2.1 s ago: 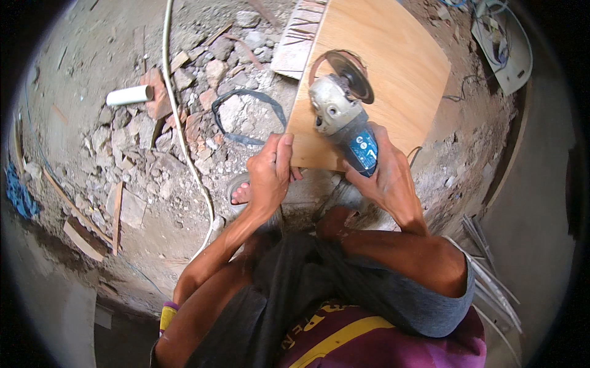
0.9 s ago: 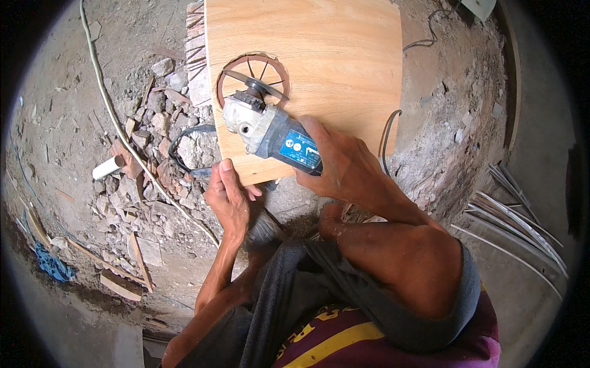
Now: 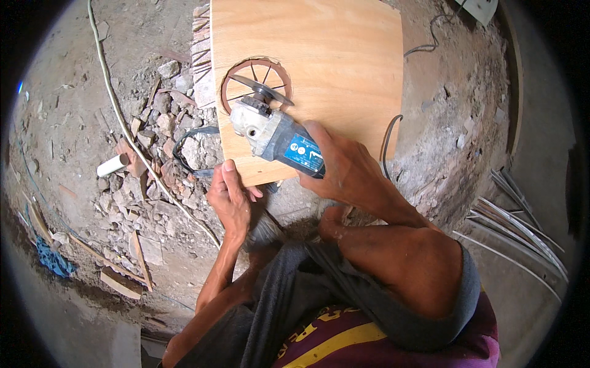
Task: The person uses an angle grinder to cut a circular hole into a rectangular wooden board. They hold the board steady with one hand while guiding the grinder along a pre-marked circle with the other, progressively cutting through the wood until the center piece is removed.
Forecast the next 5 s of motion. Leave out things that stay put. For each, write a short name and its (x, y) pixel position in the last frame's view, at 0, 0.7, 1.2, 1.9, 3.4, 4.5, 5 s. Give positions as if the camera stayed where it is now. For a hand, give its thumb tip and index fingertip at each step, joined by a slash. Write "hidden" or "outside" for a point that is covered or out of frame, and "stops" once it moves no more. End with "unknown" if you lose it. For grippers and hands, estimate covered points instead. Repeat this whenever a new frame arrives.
blue and silver angle grinder: (275, 136) (275, 135) (278, 135) (280, 136) (395, 69) (331, 112) (314, 115)
plywood board with circular cut: (309, 83) (307, 83) (309, 82) (309, 83) (291, 71) (256, 42) (242, 42)
left hand: (227, 162)/(244, 170) (226, 163)/(244, 169) (228, 163)/(245, 169) (227, 163)/(244, 168) outside (137, 63)/(165, 67) (140, 59)/(172, 66)
right hand: (305, 175)/(309, 128) (306, 173)/(308, 126) (308, 171)/(307, 127) (309, 170)/(308, 128) (387, 129)/(376, 88) (345, 182)/(332, 146) (332, 169)/(314, 147)

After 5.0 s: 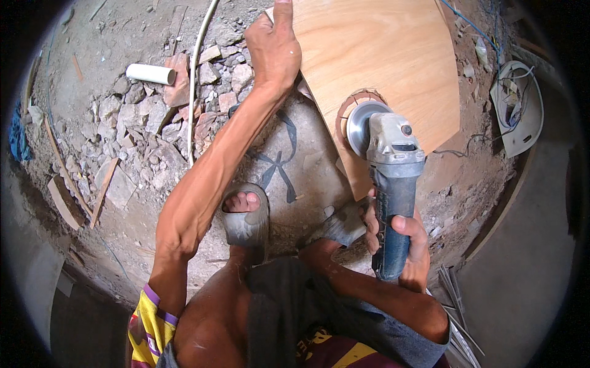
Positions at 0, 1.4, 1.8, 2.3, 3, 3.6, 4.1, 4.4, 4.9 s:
right hand: (397, 220)/(371, 191) (404, 209)/(373, 187) stops

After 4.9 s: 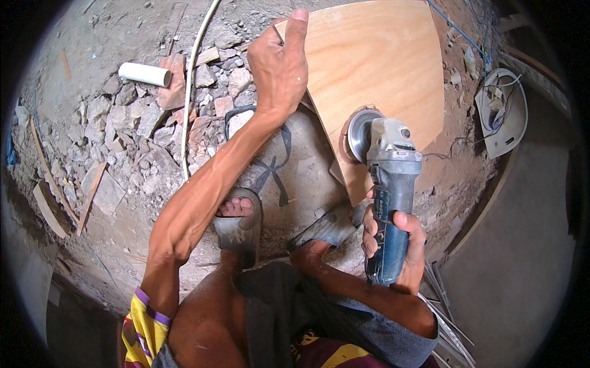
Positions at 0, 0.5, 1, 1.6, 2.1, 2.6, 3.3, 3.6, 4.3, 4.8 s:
right hand: (399, 214)/(368, 194) (391, 216)/(366, 194) (383, 221)/(365, 197) (378, 220)/(365, 196) stops

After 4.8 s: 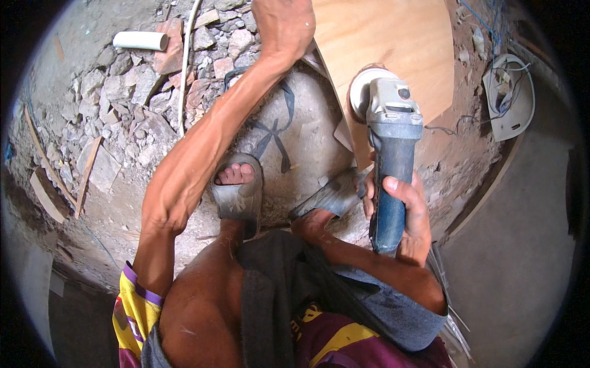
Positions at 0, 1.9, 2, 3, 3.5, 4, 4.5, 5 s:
plywood board with circular cut: (385, 53) (387, 50) (387, 50) (391, 53) (392, 52) (394, 50) (391, 44) (394, 42)
left hand: outside/(309, 5) outside/(309, 0) outside/(310, 0) outside outside outside outside outside
right hand: (388, 179)/(373, 160) (400, 177)/(373, 158) (401, 177)/(374, 158) (389, 188)/(381, 161) (386, 182)/(379, 160) (386, 179)/(379, 156) (383, 177)/(380, 157) (384, 174)/(378, 152)

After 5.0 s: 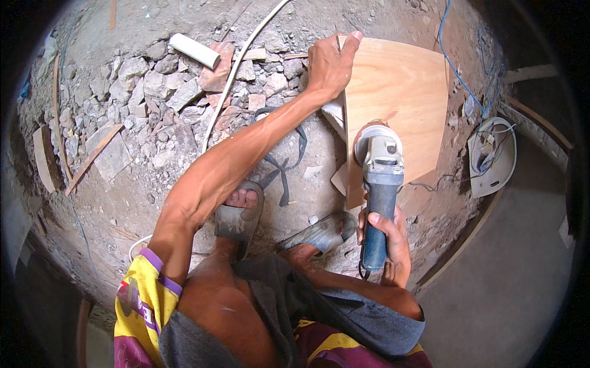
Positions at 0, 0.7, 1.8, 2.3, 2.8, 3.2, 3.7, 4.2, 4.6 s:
blue and silver angle grinder: (382, 182) (384, 183) (418, 205) (398, 180) (390, 171) (388, 172) (385, 171) (385, 168) (386, 166)
plywood board with circular cut: (395, 110) (396, 112) (381, 116) (393, 100) (394, 108) (395, 105) stops
left hand: (361, 34)/(349, 57) (363, 35)/(351, 56) (356, 7)/(340, 25) (364, 4)/(340, 14) (376, 12)/(371, 28) (371, 14)/(370, 31) (374, 15)/(365, 22) (374, 16)/(384, 25) (375, 17)/(382, 24)
right hand: (372, 215)/(367, 198) (372, 215)/(370, 201) (405, 242)/(395, 211) (392, 219)/(381, 187) (384, 207)/(378, 183) (380, 206)/(375, 186) (375, 208)/(372, 182) (376, 201)/(375, 181) (376, 199)/(373, 177)

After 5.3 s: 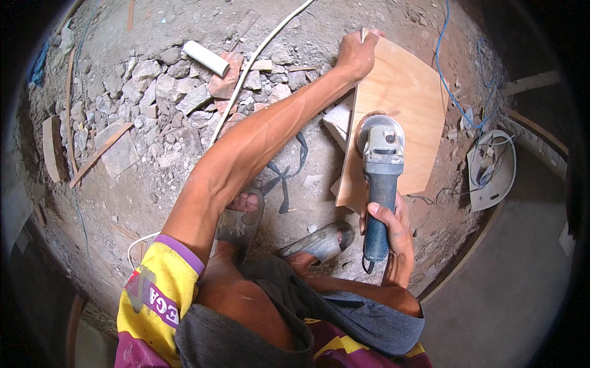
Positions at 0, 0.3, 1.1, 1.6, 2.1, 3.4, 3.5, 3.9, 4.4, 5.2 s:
blue and silver angle grinder: (382, 173) (382, 170) (402, 177) (424, 197) (432, 204) (388, 162) (386, 160) (387, 158) (386, 150) (384, 147)
plywood board with circular cut: (397, 115) (397, 114) (395, 115) (392, 121) (388, 126) (380, 121) (378, 119) (371, 117) stops
left hand: (374, 32)/(381, 40) (375, 32)/(381, 39) (374, 33)/(372, 47) (369, 29)/(366, 47) (339, 178)/(331, 170) (324, 142)/(320, 145) (324, 141)/(319, 143) (324, 130)/(322, 129) (320, 117)/(318, 127) (323, 115)/(315, 129)
right hand: (371, 205)/(370, 185) (371, 203)/(370, 185) (390, 208)/(384, 189) (408, 232)/(400, 205) (419, 235)/(408, 208) (377, 197)/(372, 176) (375, 197)/(371, 176) (376, 192)/(375, 171) (376, 184)/(374, 166) (373, 180)/(373, 163)

